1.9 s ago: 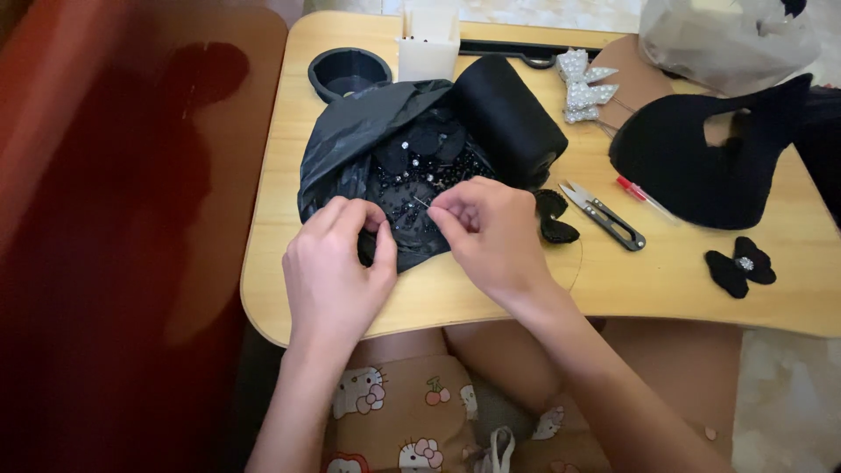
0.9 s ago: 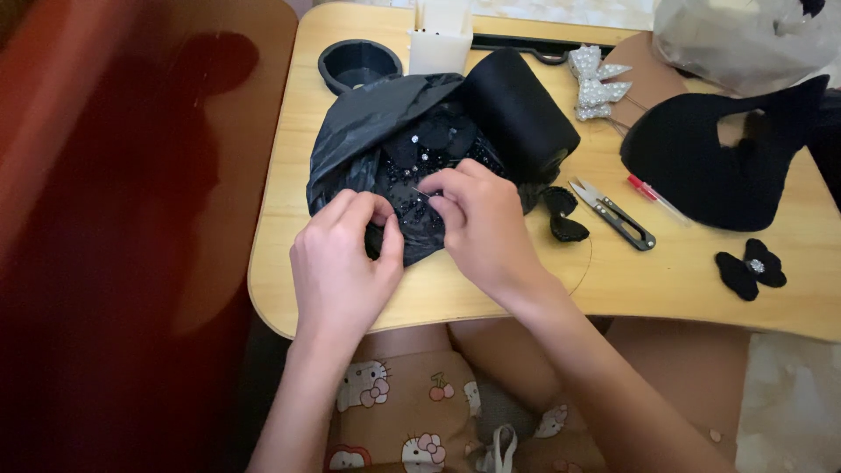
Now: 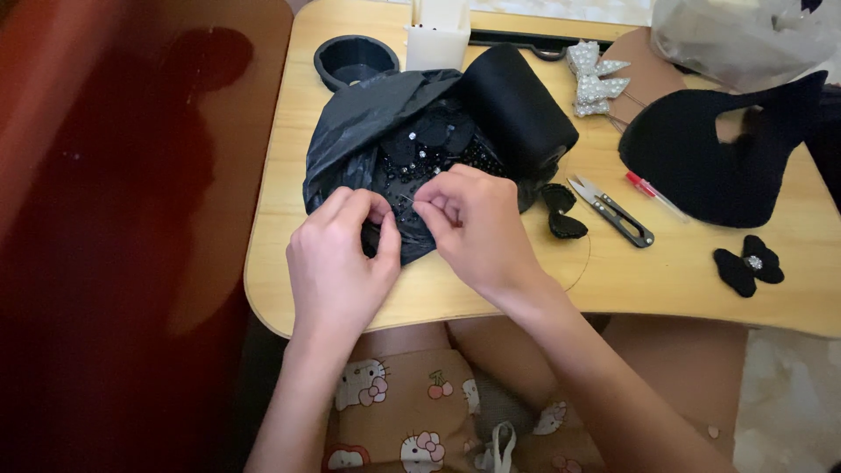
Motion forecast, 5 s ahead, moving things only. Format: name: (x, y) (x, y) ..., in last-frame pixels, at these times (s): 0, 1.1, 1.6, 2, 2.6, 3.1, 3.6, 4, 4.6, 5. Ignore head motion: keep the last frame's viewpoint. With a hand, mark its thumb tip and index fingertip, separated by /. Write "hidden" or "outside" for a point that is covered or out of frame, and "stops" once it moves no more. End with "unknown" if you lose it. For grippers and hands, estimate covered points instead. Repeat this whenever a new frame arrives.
threaded sewing needle: (410, 198) (401, 202) (409, 205) (416, 207) (405, 217) (403, 219) (413, 211) (415, 205) stops
right hand: (424, 209)/(417, 212) (418, 208)/(411, 209) (410, 210)/(392, 196) (432, 214)/(427, 215) (427, 222)/(417, 225) (424, 223)/(412, 221) (429, 217)/(420, 223) (432, 212)/(425, 217) stops

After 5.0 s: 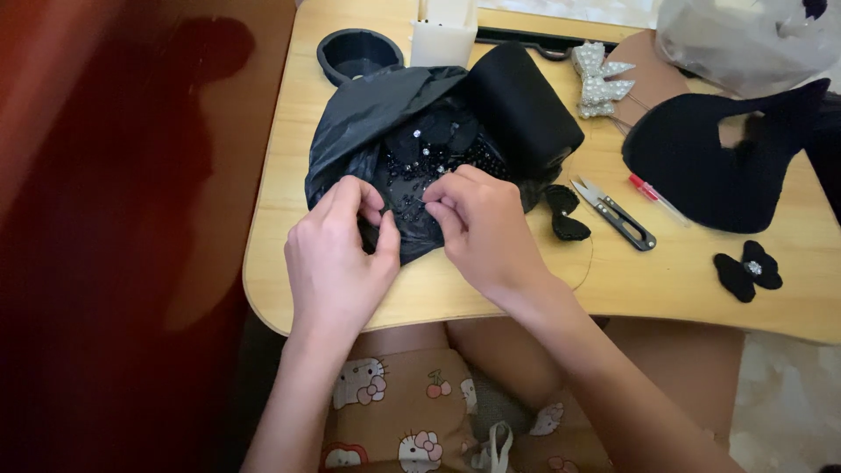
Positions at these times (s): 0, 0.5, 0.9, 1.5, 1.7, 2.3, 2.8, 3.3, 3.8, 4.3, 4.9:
black fabric bow being beaded: (562, 214) (562, 214) (562, 214) (562, 214) (562, 214) (562, 214) (558, 252) (546, 264) (546, 255) (528, 305) (558, 272)
threaded sewing needle: (418, 200) (442, 192) (469, 183) (627, 247) hidden hidden hidden hidden hidden hidden hidden
left hand: (384, 221)/(377, 219) (386, 220)/(379, 216) (403, 221)/(395, 225) (633, 274)/(633, 256) (689, 301)/(698, 281) (718, 349)/(727, 352) (634, 283)/(631, 296) (660, 275)/(651, 291) (651, 265)/(640, 283) (666, 284)/(656, 287) (660, 275)/(678, 269)
right hand: (434, 204)/(426, 212) (432, 205)/(412, 199) (488, 203)/(468, 186) (638, 280)/(617, 285) (700, 291)/(684, 313) (747, 326)/(747, 307) outside outside (821, 315)/(805, 304) (723, 323)/(712, 306) (636, 323)/(630, 325)

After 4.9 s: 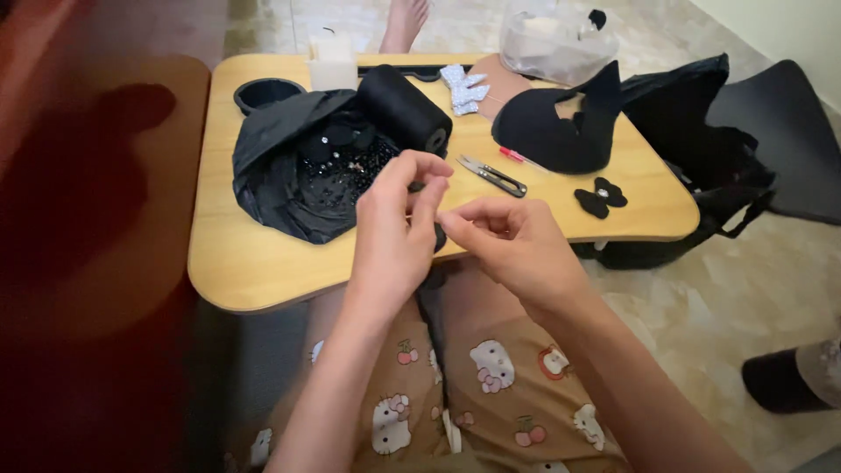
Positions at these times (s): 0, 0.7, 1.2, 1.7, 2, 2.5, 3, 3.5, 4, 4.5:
black fabric bow being beaded: (438, 236) (409, 198) (391, 207) (387, 204) (402, 207) (407, 204) (405, 201) (401, 201) stops
left hand: (442, 183)/(453, 177) (340, 163)/(405, 220) (379, 213)/(377, 204) (379, 211)/(378, 202) (383, 220)/(386, 212) (395, 217)/(392, 207) (399, 215)/(392, 204) (399, 216)/(391, 210) (405, 215)/(412, 219) (405, 212)/(412, 220)
right hand: (443, 222)/(446, 228) (412, 205)/(409, 190) (404, 233)/(401, 205) (420, 211)/(422, 220) (423, 214)/(422, 216) (424, 211)/(426, 213) (425, 207)/(428, 212) (420, 206)/(420, 213) (423, 206)/(418, 201) (429, 185)/(422, 190)

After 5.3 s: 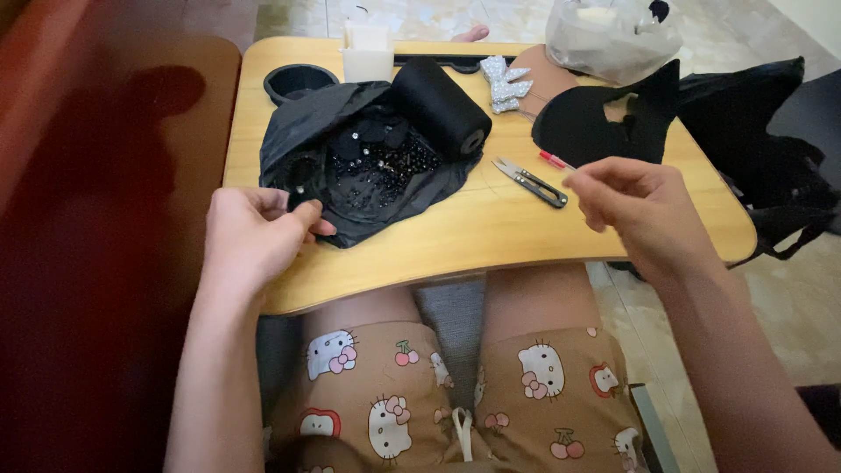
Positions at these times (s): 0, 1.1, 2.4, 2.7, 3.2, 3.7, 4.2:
black fabric bow being beaded: (301, 189) (358, 223) (287, 214) stops
threaded sewing needle: (565, 164) hidden (385, 200) stops
left hand: (308, 214)/(311, 235) (370, 219)/(369, 211) (379, 221)/(381, 219) stops
right hand: (577, 185)/(570, 182) (427, 196)/(424, 186) (403, 215)/(396, 206) stops

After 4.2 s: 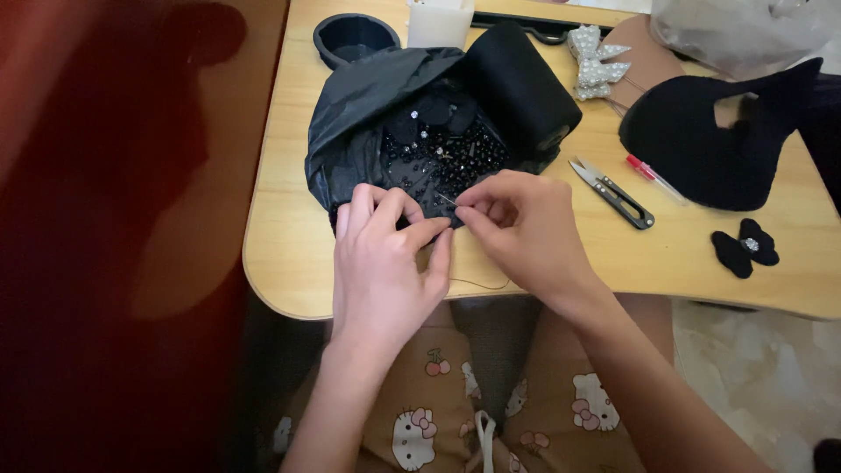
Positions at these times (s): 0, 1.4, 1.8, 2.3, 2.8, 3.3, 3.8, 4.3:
black fabric bow being beaded: (334, 215) (334, 215) (334, 215) (334, 215) (486, 249) (449, 269) (491, 233) (493, 248)
threaded sewing needle: (448, 198) (485, 173) (480, 187) hidden hidden hidden hidden hidden
left hand: (446, 230)/(448, 228) (442, 199)/(452, 205) (502, 221)/(504, 206) (536, 251)/(539, 252) (497, 236)/(505, 250) (487, 203)/(496, 215) (515, 230)/(516, 244) (524, 250)/(525, 246)
right hand: (469, 217)/(460, 210) (501, 197)/(501, 179) (505, 217)/(507, 210) (579, 180)/(582, 188) (837, 107)/(804, 129) (711, 115)/(696, 110) (532, 186)/(509, 232) (512, 221)/(526, 278)

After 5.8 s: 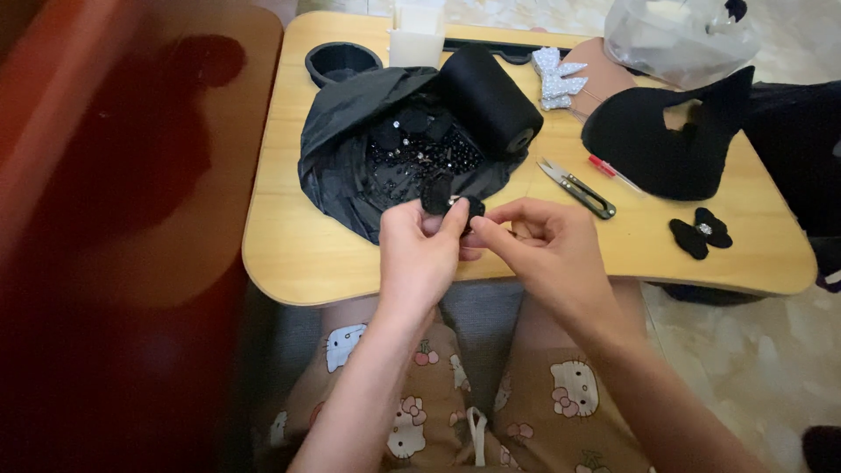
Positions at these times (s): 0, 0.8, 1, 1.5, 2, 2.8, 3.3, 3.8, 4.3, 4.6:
black fabric bow being beaded: (452, 201) (460, 219) (456, 209) (464, 208) (475, 220) (481, 216) (482, 210) stops
left hand: (465, 202)/(473, 215) (467, 226)/(479, 234) (458, 212)/(473, 211) (467, 230)/(470, 240) (465, 240)/(465, 253) (492, 231)/(495, 245) (490, 229)/(495, 241) (501, 236)/(496, 241) stops
right hand: (468, 228)/(475, 224) (525, 234)/(518, 244) (520, 227)/(513, 234) (513, 226)/(508, 228) (509, 214)/(508, 210) (508, 231)/(504, 229) (520, 234)/(520, 237) (524, 237)/(521, 237) (521, 232)/(520, 234) (524, 227)/(519, 233)

